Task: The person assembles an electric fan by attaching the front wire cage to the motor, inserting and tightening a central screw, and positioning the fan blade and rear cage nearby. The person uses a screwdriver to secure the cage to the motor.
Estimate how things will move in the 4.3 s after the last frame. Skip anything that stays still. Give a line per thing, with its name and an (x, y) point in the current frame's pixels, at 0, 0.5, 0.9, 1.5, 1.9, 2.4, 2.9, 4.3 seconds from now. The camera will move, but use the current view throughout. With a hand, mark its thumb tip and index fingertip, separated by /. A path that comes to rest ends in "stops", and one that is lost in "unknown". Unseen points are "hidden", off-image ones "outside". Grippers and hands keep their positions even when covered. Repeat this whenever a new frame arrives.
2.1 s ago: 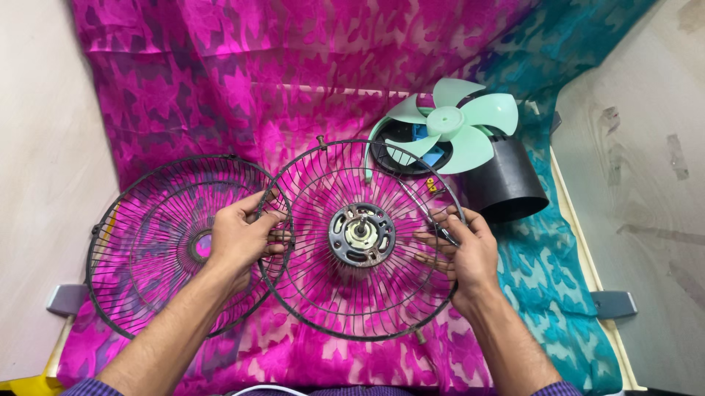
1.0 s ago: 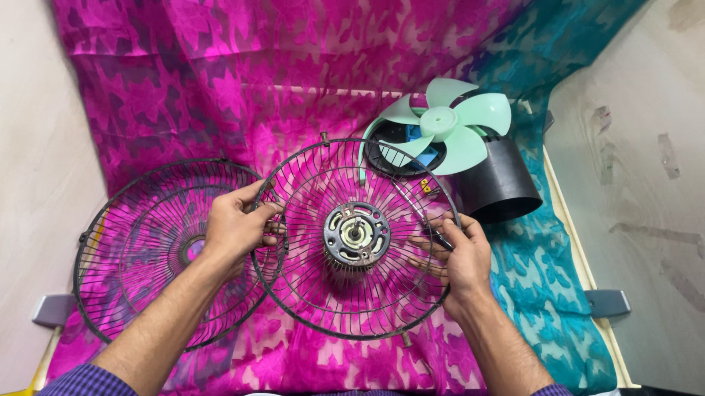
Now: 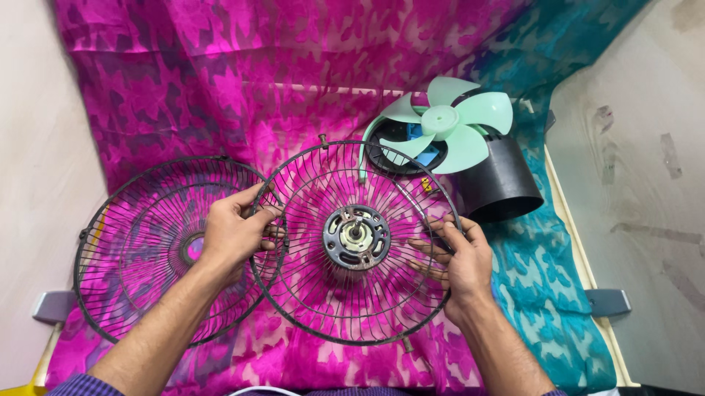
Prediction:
left hand: (277, 211)/(269, 181) (275, 208)/(272, 181) (274, 212)/(273, 188) (269, 214)/(270, 194) (271, 213)/(275, 203) (284, 212)/(275, 202) (288, 227)/(272, 210) (306, 223)/(286, 186)
right hand: (449, 222)/(446, 221) (448, 218)/(443, 216) (448, 213)/(442, 214) (446, 209)/(438, 210) (446, 205)/(437, 209) (447, 202)/(436, 208) (447, 201)/(431, 211) (454, 206)/(435, 213)

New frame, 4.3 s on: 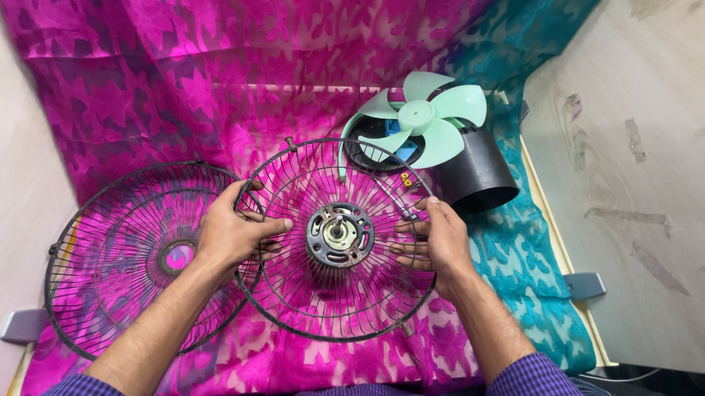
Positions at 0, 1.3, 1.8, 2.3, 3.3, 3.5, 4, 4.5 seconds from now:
left hand: (287, 224)/(265, 187) (288, 224)/(261, 193) (289, 224)/(264, 190) (279, 220)/(265, 193) (241, 234)/(255, 234) (237, 225)/(245, 227) (261, 194)/(239, 171) (247, 215)/(236, 199)
right hand: (433, 199)/(416, 207) (430, 186)/(411, 198) (430, 187)/(412, 199) (429, 187)/(412, 199) (421, 204)/(408, 199) (421, 189)/(404, 191) (413, 172)/(399, 170) (426, 193)/(413, 188)

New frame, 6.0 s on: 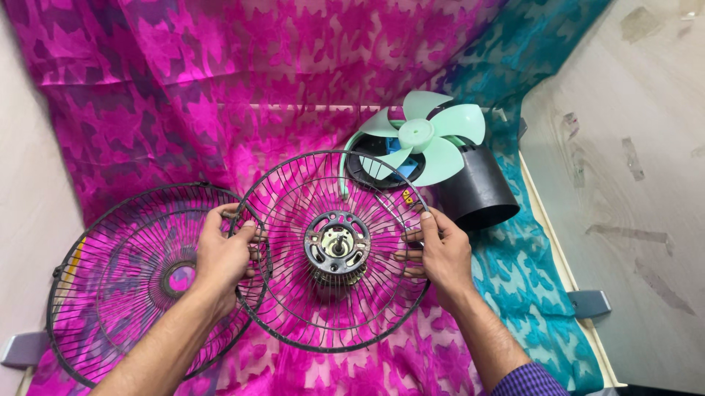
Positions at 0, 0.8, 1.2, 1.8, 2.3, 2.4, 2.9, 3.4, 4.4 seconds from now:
left hand: (252, 225)/(245, 209) (249, 210)/(247, 210) (242, 206)/(247, 209) (243, 206)/(247, 203) (248, 206)/(251, 202) (247, 206)/(251, 202) (247, 206)/(249, 203) (247, 204)/(250, 202) (252, 228)/(232, 194)
right hand: (425, 214)/(417, 207) (430, 216)/(423, 209) (429, 217)/(421, 210) (428, 213)/(422, 207) (428, 215)/(419, 207) (427, 215)/(419, 209) (427, 215)/(418, 208) (427, 220)/(417, 214) (464, 220)/(450, 224)

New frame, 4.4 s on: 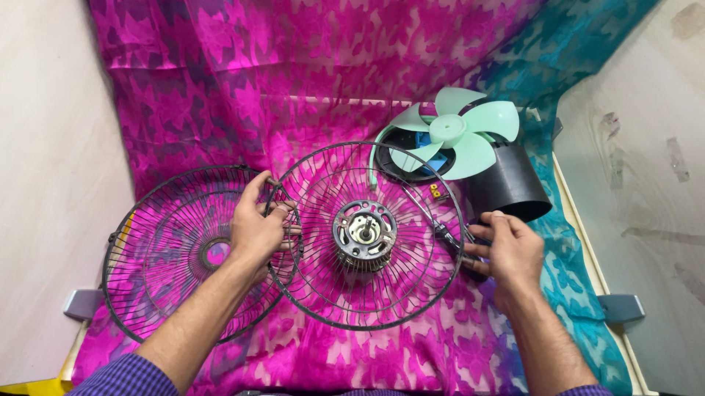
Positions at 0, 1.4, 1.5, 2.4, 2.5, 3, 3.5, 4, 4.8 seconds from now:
black wire fan cage with open mounting ring: (365, 233) (309, 153) (306, 155) (302, 147) (299, 149) (293, 150) (290, 153) (301, 156) (324, 169)
black plastic motor cover: (508, 184) (508, 184) (508, 184) (508, 184) (508, 184) (508, 184) (505, 180) (582, 161) (573, 185)
black-handled screwdriver: (443, 233) (443, 233) (443, 233) (431, 234) (455, 218) (436, 229) (432, 237) stops
left hand: (285, 208)/(268, 176) (225, 189)/(198, 164) (223, 191)/(195, 165) (223, 195)/(188, 176) (219, 196)/(185, 177) (213, 197)/(177, 180) (210, 201)/(176, 185) (221, 197)/(188, 179) (237, 198)/(207, 174)
right hand: (496, 213)/(481, 217) (484, 231)/(482, 222) (471, 232)/(473, 222) (434, 261)/(444, 243) (465, 234)/(471, 219) (440, 259)/(453, 232) (522, 192)/(522, 154) (622, 183)/(628, 154) (608, 212)/(617, 184)

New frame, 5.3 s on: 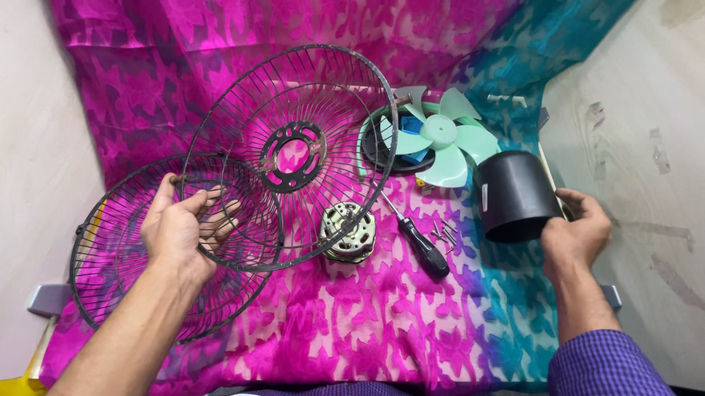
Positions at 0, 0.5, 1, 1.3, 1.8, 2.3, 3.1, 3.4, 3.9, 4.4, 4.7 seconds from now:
black wire fan cage with open mounting ring: (291, 157) (287, 148) (281, 143) (282, 140) (293, 147) (265, 151) (267, 150) (264, 150) (268, 155) (256, 156) (239, 146)
mint green fan blade: (439, 131) (439, 131) (515, 58) (496, 131) (489, 131) stops
black plastic motor cover: (518, 197) (539, 215) stops
black-handled screwdriver: (411, 233) (411, 233) (411, 233) (411, 233) (411, 233) (411, 233) (411, 233) (411, 233) (405, 231) (420, 213) (422, 216)
blue plastic gearbox cover with holes: (418, 149) (418, 149) (418, 149) (418, 149) (418, 149) (418, 147) (452, 153) (422, 161) (410, 158) stops
left hand: (198, 194)/(165, 174) (196, 190)/(164, 171) (188, 182)/(153, 163) (189, 179)/(154, 158) (198, 181)/(168, 158) (174, 194)/(137, 178) (176, 190)/(138, 175) (174, 192)/(137, 176) (178, 196)/(140, 181) (164, 198)/(123, 184) (151, 199)/(111, 186)
right hand: (558, 222)/(562, 190) (428, 188)/(425, 151) (553, 101)/(545, 86) (512, 155)/(509, 138) (397, 152)/(407, 124) (414, 160)/(418, 144) (447, 164)/(458, 134) (428, 168)/(440, 140) (406, 253)/(418, 229) (423, 230)/(429, 216) (423, 233)/(432, 214)

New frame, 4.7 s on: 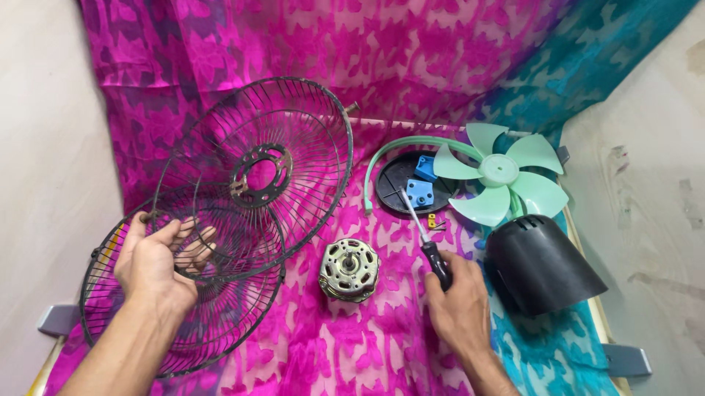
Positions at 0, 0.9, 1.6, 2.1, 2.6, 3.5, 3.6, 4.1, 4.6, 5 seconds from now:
black wire fan cage with open mounting ring: (257, 177) (267, 192) (265, 185) (294, 197) (336, 214) (313, 203) (312, 201) (315, 200) (306, 194) (298, 189)
mint green fan blade: (499, 169) (499, 169) (499, 169) (499, 169) (499, 169) (499, 169) (499, 169) (505, 174) (567, 85) (574, 115)
black plastic motor cover: (541, 265) (541, 265) (541, 265) (556, 257) (646, 258) (601, 292) stops
black-handled screwdriver: (432, 253) (399, 264) stops
left hand: (172, 225)/(138, 211) (182, 241)/(150, 223) (179, 234)/(150, 218) (208, 230)/(176, 209) (249, 232)/(224, 204) (226, 227)/(198, 204) (226, 225)/(198, 202) (230, 219)/(203, 196) (223, 215)/(196, 192) (215, 216)/(184, 195)
right hand: (431, 272)/(441, 252) (510, 311)/(502, 292) (519, 325)/(504, 325) (525, 265)/(587, 225) (655, 254)/(694, 267) (564, 311)/(663, 323) (588, 327)/(676, 326) (496, 214)/(503, 222) (623, 124)/(601, 130) (585, 153)/(572, 160)

